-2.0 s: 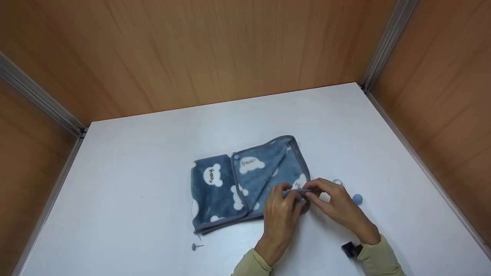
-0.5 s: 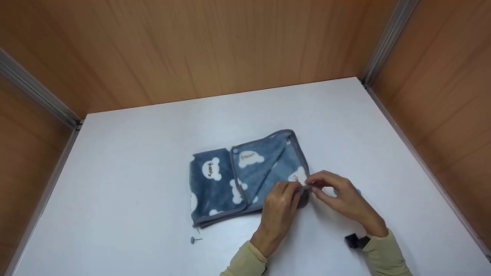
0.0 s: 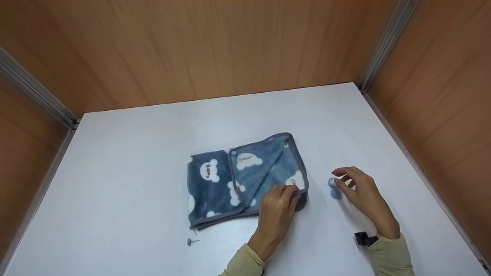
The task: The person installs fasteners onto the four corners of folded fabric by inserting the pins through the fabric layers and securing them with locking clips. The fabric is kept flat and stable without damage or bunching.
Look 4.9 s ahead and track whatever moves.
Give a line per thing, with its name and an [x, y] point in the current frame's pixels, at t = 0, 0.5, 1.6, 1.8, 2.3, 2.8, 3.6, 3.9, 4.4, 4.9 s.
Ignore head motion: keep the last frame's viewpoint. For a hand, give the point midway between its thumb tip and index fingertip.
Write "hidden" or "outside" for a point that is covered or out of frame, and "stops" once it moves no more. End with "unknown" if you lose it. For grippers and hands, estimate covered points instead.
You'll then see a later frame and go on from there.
round blue locking clip: [333, 182] [332, 183] [307, 162] [300, 162] [298, 168] [295, 175] [291, 181] [291, 182] stops
right hand: [331, 178] [327, 182] [302, 164] [294, 164] [293, 170] [291, 176] [287, 182] [290, 182] [291, 183] [294, 188]

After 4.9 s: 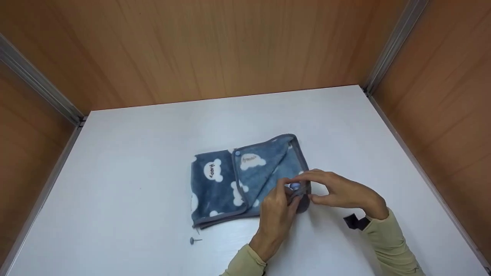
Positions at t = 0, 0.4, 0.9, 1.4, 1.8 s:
round blue locking clip: [295, 186] [295, 184] [297, 187] [283, 171] [266, 160]
left hand: [292, 190] [292, 189] [281, 195] [271, 188] [258, 178]
right hand: [298, 189] [300, 184] [300, 181] [286, 165] [269, 155]

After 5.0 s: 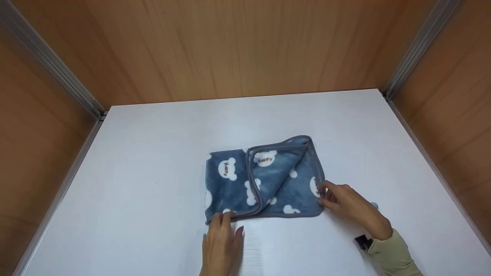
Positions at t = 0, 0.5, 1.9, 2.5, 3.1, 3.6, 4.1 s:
blue-headed fastener pin: hidden hidden [211, 239] [222, 237] [245, 227] [270, 219] [295, 209]
left hand: [234, 223] [223, 234] [204, 238] [221, 237] [244, 229] [269, 219] [295, 210]
right hand: [315, 199] [316, 200] [314, 201] [314, 197] [311, 196] [308, 191] [304, 186]

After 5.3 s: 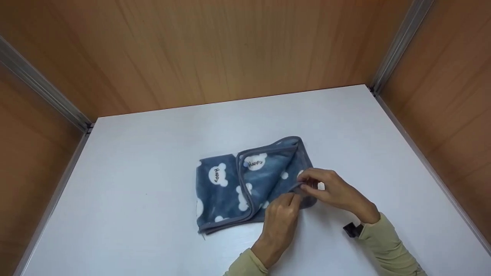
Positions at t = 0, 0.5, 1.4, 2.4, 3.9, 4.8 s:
round blue locking clip: hidden hidden hidden hidden [329, 182] [303, 174]
left hand: [293, 202] [292, 199] [286, 190] [288, 193] [286, 198] [290, 199]
right hand: [297, 186] [296, 191] [299, 193] [311, 182] [323, 184] [301, 177]

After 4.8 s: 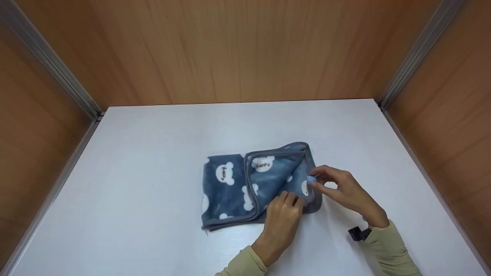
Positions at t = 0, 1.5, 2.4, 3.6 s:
round blue locking clip: [311, 179] [295, 185] [294, 188] [275, 168]
left hand: [296, 202] [295, 200] [292, 195] [267, 182]
right hand: [309, 182] [293, 186] [295, 188] [281, 168]

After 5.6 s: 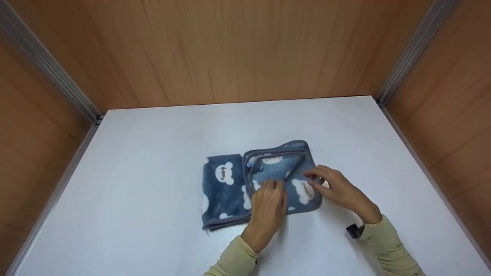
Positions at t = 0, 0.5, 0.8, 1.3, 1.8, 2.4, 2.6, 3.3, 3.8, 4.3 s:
blue-headed fastener pin: hidden hidden hidden hidden hidden hidden hidden [203, 234] [216, 233] [252, 222]
left hand: [280, 189] [300, 215] [289, 224] [249, 226] [212, 232] [199, 225] [200, 228] [199, 235] [215, 234] [250, 224]
right hand: [303, 180] [316, 192] [315, 196] stops

